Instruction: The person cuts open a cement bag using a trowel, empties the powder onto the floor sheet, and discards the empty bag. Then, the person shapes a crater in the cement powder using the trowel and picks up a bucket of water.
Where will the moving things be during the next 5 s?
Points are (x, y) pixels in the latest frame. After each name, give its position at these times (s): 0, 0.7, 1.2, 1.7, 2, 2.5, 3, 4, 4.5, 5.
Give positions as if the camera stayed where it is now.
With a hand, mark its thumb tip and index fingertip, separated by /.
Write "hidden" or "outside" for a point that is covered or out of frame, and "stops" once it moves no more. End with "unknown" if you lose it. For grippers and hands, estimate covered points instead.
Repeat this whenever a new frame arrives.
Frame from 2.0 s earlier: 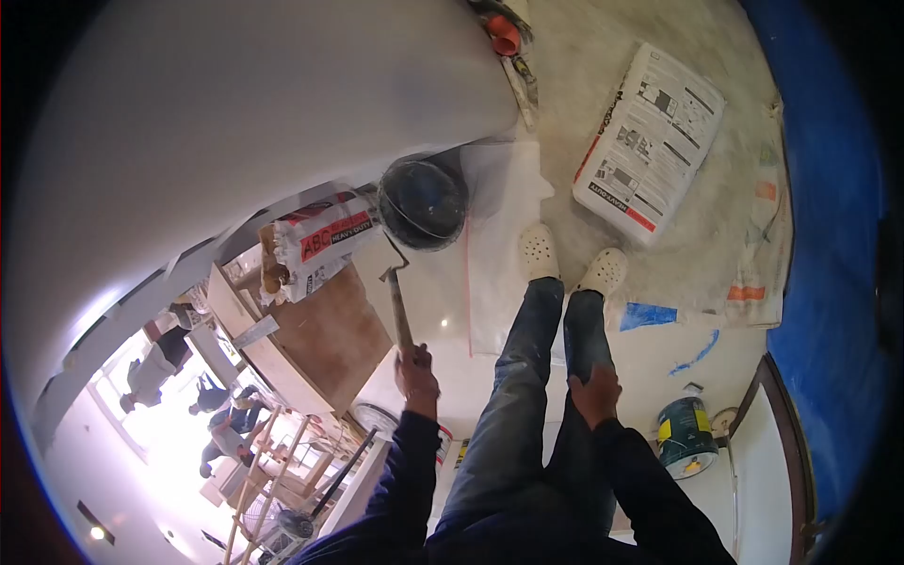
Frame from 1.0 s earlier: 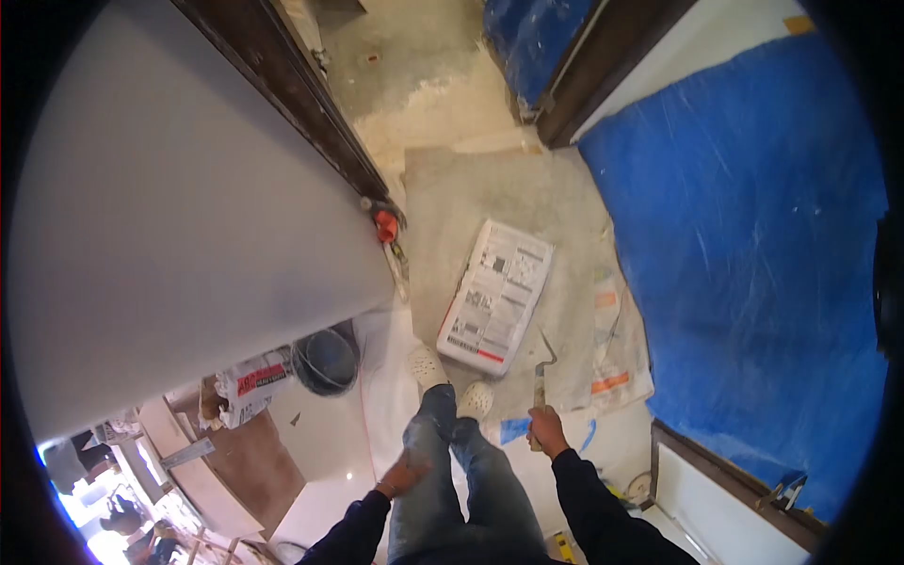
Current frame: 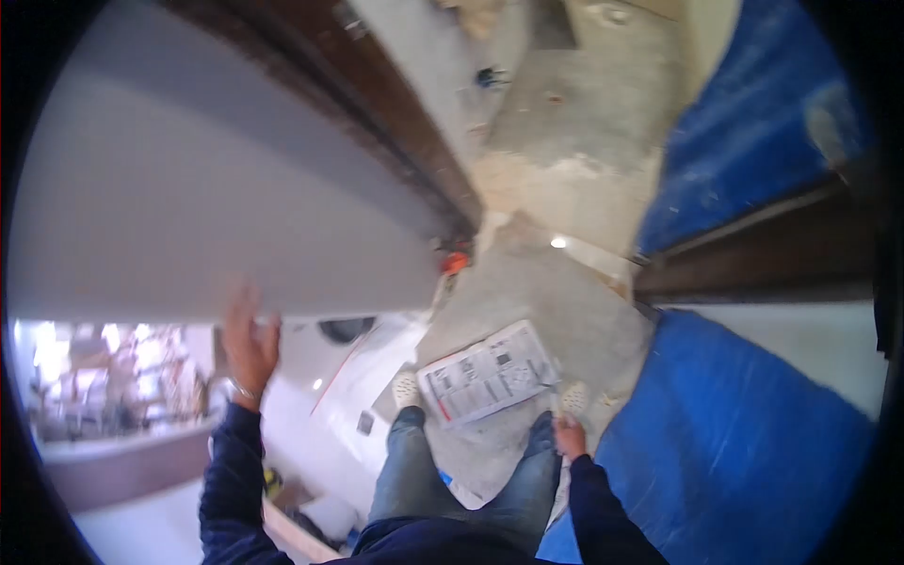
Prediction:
wooden-handled metal trowel: (554, 395) (564, 364) (553, 324) (546, 314) (536, 314) (541, 302) (555, 326) (547, 310) (567, 340) (564, 356)
left hand: (275, 320)/(259, 291) (167, 250)/(130, 217) (165, 234)/(124, 210) (161, 237)/(131, 208) (167, 243)/(142, 208) unknown
right hand: (555, 418)/(559, 413) (579, 381)/(582, 371) (573, 331)/(571, 328) (567, 317)/(565, 314) (545, 317)/(548, 317) (559, 293)/(558, 293) (567, 329)/(568, 327) (565, 303)/(565, 301) (587, 344)/(589, 342) (578, 365)/(584, 362)

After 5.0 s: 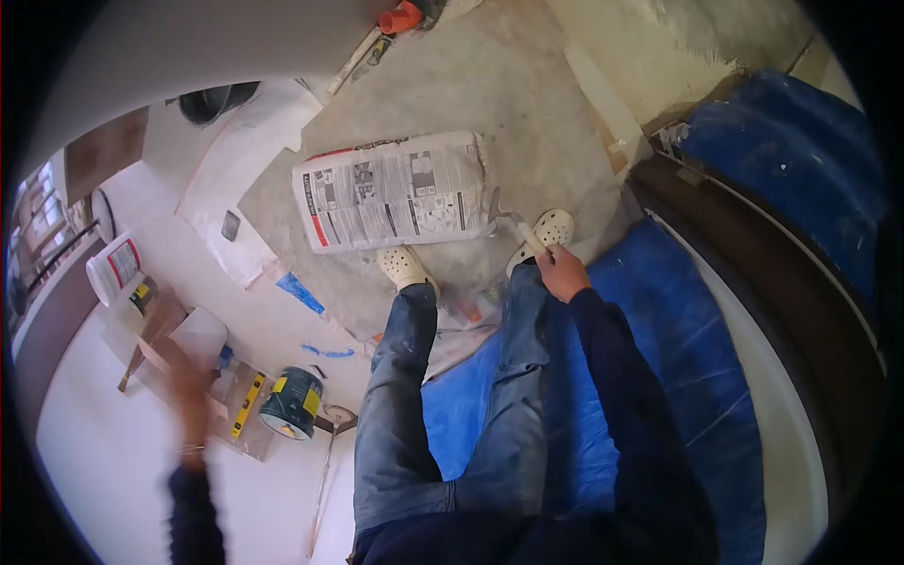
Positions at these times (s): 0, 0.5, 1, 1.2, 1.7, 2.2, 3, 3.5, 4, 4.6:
wooden-handled metal trowel: (523, 227) (537, 244) (523, 236) (542, 256) (510, 219) (530, 274) (515, 253) (537, 265) (519, 215) (519, 222)
left hand: (240, 386)/(221, 357) (402, 384)/(381, 361) (414, 378)/(394, 361) stops
right hand: (541, 256)/(548, 251) (553, 286)/(555, 269) (534, 267)/(535, 251) (556, 298)/(560, 281) (521, 260)/(527, 247) (543, 316)/(549, 303) (517, 277)/(525, 269) (545, 312)/(553, 295) (523, 245)/(530, 235) (533, 242)/(540, 233)

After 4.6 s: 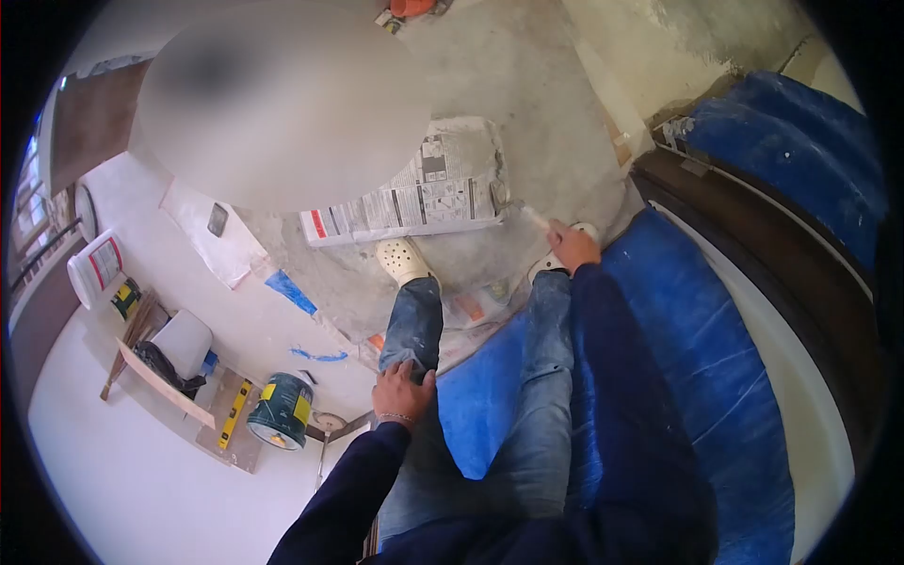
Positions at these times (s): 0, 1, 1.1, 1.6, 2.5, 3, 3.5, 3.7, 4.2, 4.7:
wooden-handled metal trowel: (528, 212) (529, 217) (533, 210) (597, 169) (588, 173) stops
left hand: (431, 373)/(409, 361) (432, 371)/(411, 362) (434, 370)/(413, 361) (417, 296)/(392, 275) (412, 169)/(370, 148) stops
right hand: (552, 228)/(557, 220) (553, 241)/(560, 237) (568, 230)/(573, 226) (608, 206)/(618, 194) (503, 113)/(511, 119) (508, 187)/(516, 190) (541, 190)/(543, 194) (552, 178)/(559, 182) (520, 199)/(520, 206) (515, 205)/(528, 206)

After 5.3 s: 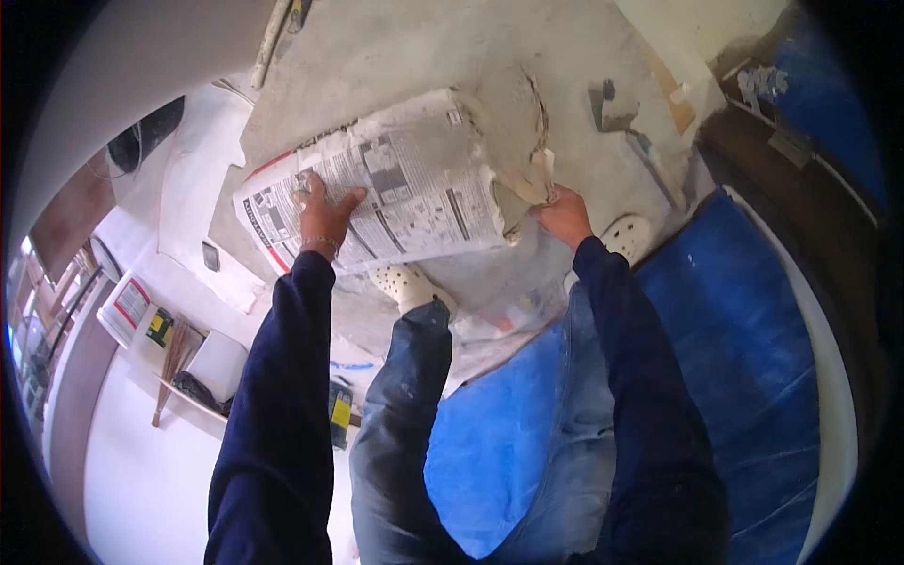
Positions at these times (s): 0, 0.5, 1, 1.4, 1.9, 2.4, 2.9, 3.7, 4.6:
wooden-handled metal trowel: (637, 143) (637, 143) (587, 181) (456, 313) (297, 357) (177, 312) (195, 166) stops
white printed cement bag: (373, 185) (374, 186) (358, 202) (360, 202) (360, 202) (360, 202) (360, 202) (372, 206) (327, 449)
left hand: (360, 196)/(306, 175) (363, 191)/(307, 172) (353, 200)/(303, 178) (374, 442)/(384, 389) (289, 468)/(301, 451) (192, 390)/(185, 378) (166, 228)/(172, 219) (279, 164)/(290, 171) (263, 451)/(251, 425)
right hand: (532, 212)/(536, 194) (599, 195)/(618, 170) (561, 207)/(582, 203) (411, 362)/(433, 358) (531, 440)/(525, 425) (477, 458)/(474, 427) (317, 372)/(321, 368) (360, 270)/(355, 251) (392, 455)/(377, 438)

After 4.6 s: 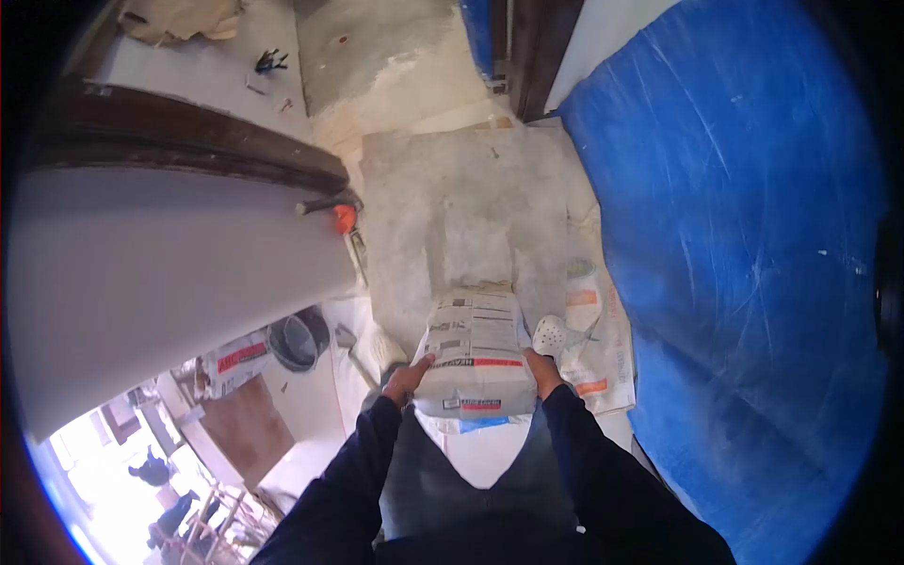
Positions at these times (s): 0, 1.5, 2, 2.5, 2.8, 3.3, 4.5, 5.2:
white printed cement bag: (475, 350) (471, 344) (468, 336) (471, 328) (470, 311) (467, 303) (467, 246) (450, 280)
left hand: (432, 352)/(431, 376) (432, 342)/(410, 354) (427, 327)/(405, 341) (429, 319)/(407, 333) (428, 301)/(410, 316) (427, 289)/(419, 294) (416, 235)/(421, 232) (402, 303)/(397, 300)
right hand: (526, 349)/(518, 356) (523, 379)/(527, 374) (519, 375)/(524, 371) (525, 355)/(532, 358) (527, 343)/(528, 345) (529, 338)/(530, 340) (539, 240)/(530, 245) (521, 311)/(515, 316)

